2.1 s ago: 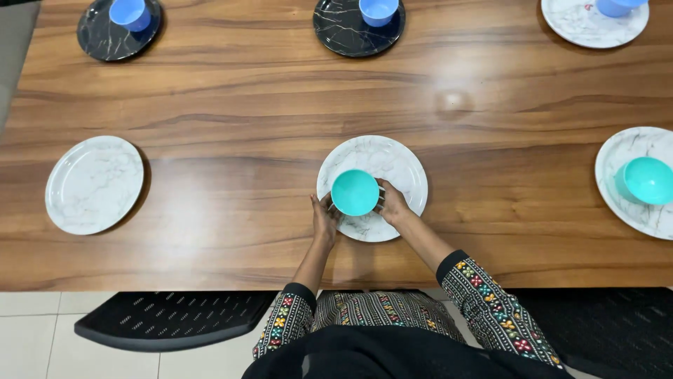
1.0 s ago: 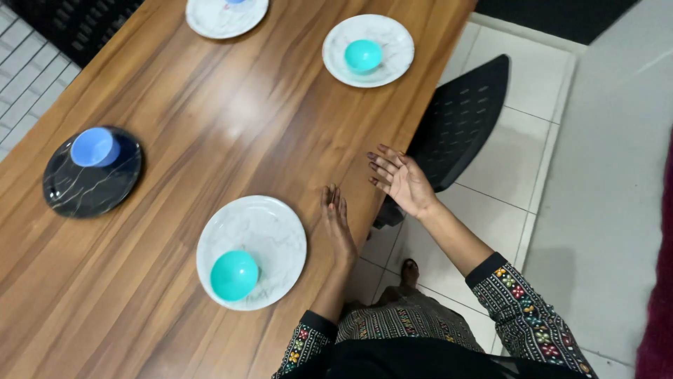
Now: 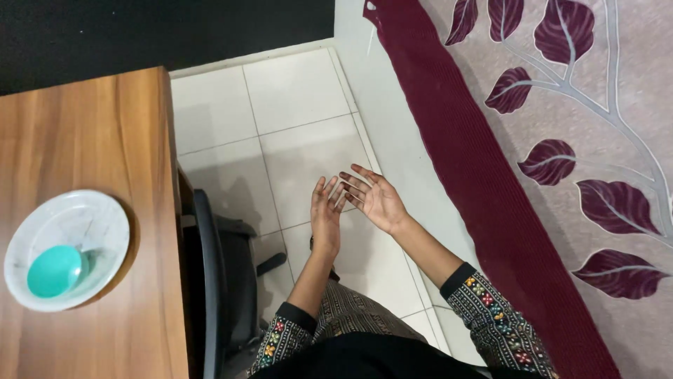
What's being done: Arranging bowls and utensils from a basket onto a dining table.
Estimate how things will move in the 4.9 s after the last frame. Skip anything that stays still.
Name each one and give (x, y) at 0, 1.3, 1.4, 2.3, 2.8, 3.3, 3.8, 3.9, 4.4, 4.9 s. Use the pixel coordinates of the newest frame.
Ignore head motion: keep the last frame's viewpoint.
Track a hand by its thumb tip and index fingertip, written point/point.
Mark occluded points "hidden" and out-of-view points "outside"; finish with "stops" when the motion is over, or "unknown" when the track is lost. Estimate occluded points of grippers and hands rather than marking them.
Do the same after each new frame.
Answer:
left hand: (323, 190)/(324, 177) outside outside outside outside outside outside outside outside outside
right hand: (371, 172)/(350, 167) outside outside outside outside outside outside outside outside outside

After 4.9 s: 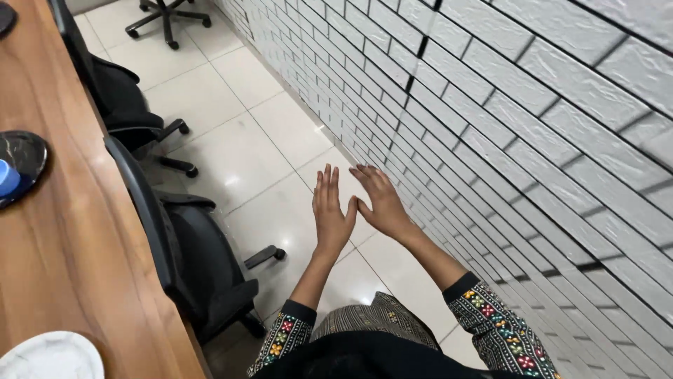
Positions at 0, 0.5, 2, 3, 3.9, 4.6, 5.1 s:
left hand: (354, 199)/(334, 169) (294, 98)/(267, 67) outside outside outside outside outside
right hand: (356, 197)/(353, 169) (298, 102)/(285, 68) outside outside outside outside outside

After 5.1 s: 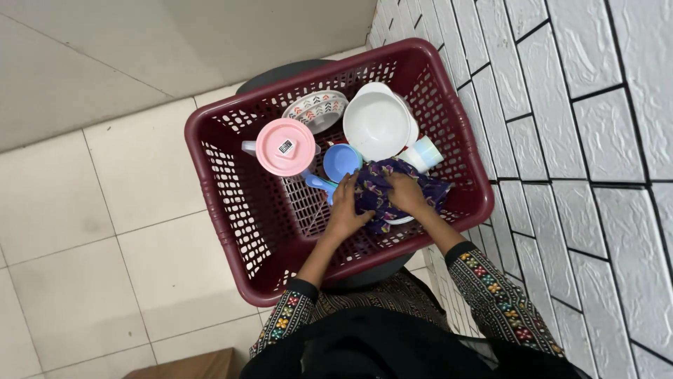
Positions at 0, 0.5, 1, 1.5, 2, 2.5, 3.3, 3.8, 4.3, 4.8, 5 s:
purple floral cloth: (395, 192) (388, 196) (382, 205) (412, 188) (359, 191) (323, 248) (236, 351) (302, 233) (348, 202) (357, 201) (357, 216)
blue plastic bowl: (342, 162) (342, 162) (342, 162) (344, 167) (328, 208) (294, 265) outside (283, 305) (286, 235) (294, 243) (297, 240)
teal plastic bowl: hidden hidden hidden (354, 169) (338, 219) (338, 219) (338, 219) (338, 219) (338, 219) (328, 217) (326, 218)
left hand: (373, 214)/(354, 171) (388, 215)/(376, 194) (381, 193)/(386, 173) (358, 187)/(355, 182) (334, 214)/(319, 208) (286, 276)/(290, 257) outside/(285, 369) (321, 306)/(310, 292) (308, 241)/(310, 237) (309, 247)/(309, 240) (312, 244)/(315, 240)
right hand: (392, 190)/(384, 174) (392, 179)/(396, 149) (391, 196)/(380, 195) (420, 189)/(418, 182) (367, 189)/(363, 179) (339, 268)/(323, 243) (237, 328)/(231, 338) (293, 239)/(289, 254) (350, 211)/(334, 195) (349, 227)/(336, 230) (344, 221)/(330, 216)

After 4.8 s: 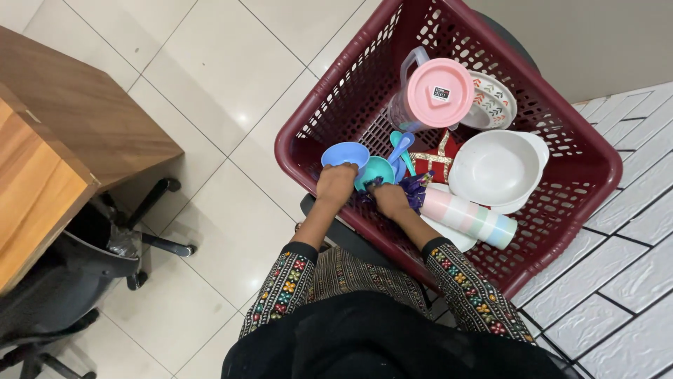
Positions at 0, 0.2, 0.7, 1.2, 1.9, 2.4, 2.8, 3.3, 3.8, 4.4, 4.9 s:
purple floral cloth: (408, 192) (400, 201) (424, 193) (274, 202) (344, 135) (358, 160) (318, 180) (309, 175) (295, 203) (294, 205) (291, 191)
blue plastic bowl: (345, 159) (347, 158) (360, 175) stops
teal plastic bowl: (374, 174) (377, 173) (384, 148) (364, 156) (330, 169) (307, 190) (266, 191) (286, 181) (266, 200) (274, 183) (276, 175)
left hand: (348, 175)/(353, 170) (350, 176)/(354, 175) (345, 154)/(359, 144) (271, 186)/(280, 162) (300, 235)/(308, 232) (255, 205)/(281, 198) (283, 244)/(250, 200) (228, 183)/(286, 167) (250, 259)/(246, 167) (256, 247)/(231, 158) (259, 228)/(243, 156)
right hand: (380, 198)/(369, 189) (389, 192)/(386, 176) (424, 159)/(415, 139) (269, 232)/(244, 202) (330, 140)/(310, 137) (327, 160)/(302, 158) (312, 170)/(281, 161) (292, 183)/(312, 145) (283, 211)/(266, 198) (262, 212)/(278, 167) (256, 224)/(275, 160)

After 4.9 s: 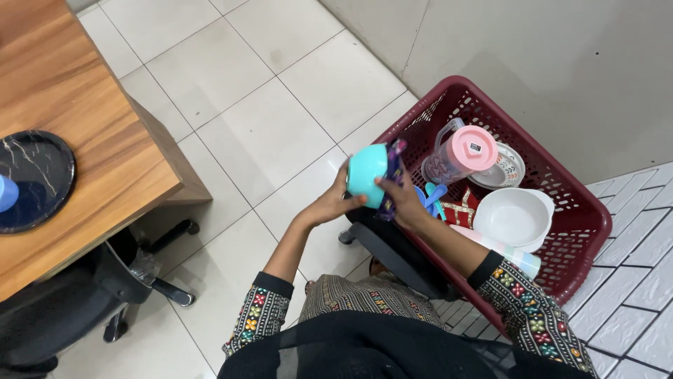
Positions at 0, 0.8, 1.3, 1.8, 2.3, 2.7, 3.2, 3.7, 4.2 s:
purple floral cloth: (393, 177) (365, 205) (354, 168) (391, 164) (458, 215) (441, 233) (441, 233) hidden hidden
teal plastic bowl: (368, 176) (335, 204) (300, 185) (368, 192) (420, 175) (405, 171) (326, 186) (127, 344) outside
left hand: (366, 201)/(349, 156) (296, 182)/(326, 172) (278, 188)/(289, 176) (368, 229)/(379, 212) (411, 203)/(429, 195) (394, 200)/(413, 191) (326, 221)/(293, 193) outside/(110, 362) outside
right hand: (366, 196)/(380, 157) (353, 207)/(339, 190) (336, 190)/(356, 161) (400, 170)/(378, 172) (472, 204)/(464, 200) (432, 201)/(428, 179) (340, 160)/(325, 171) (133, 309)/(132, 304) outside

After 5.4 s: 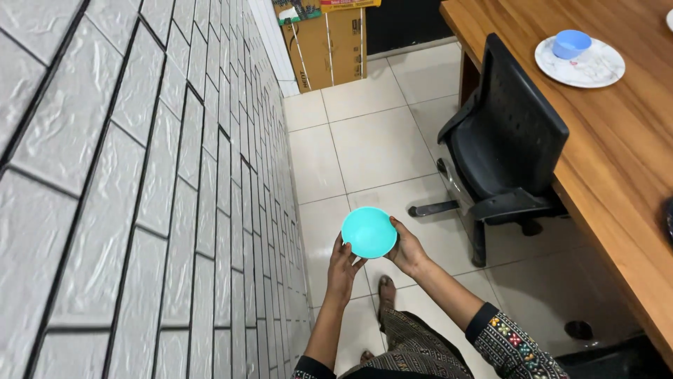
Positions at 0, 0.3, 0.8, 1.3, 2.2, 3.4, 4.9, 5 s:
teal plastic bowl: (369, 233) (362, 157) (339, 82) (342, 9) outside outside outside outside
left hand: (348, 242)/(346, 230) (344, 159)/(341, 154) (320, 84)/(324, 85) (332, 17)/(329, 22) outside outside outside outside
right hand: (394, 217)/(379, 218) (382, 142)/(369, 148) (354, 70)/(349, 82) (356, 1)/(354, 9) outside outside outside outside

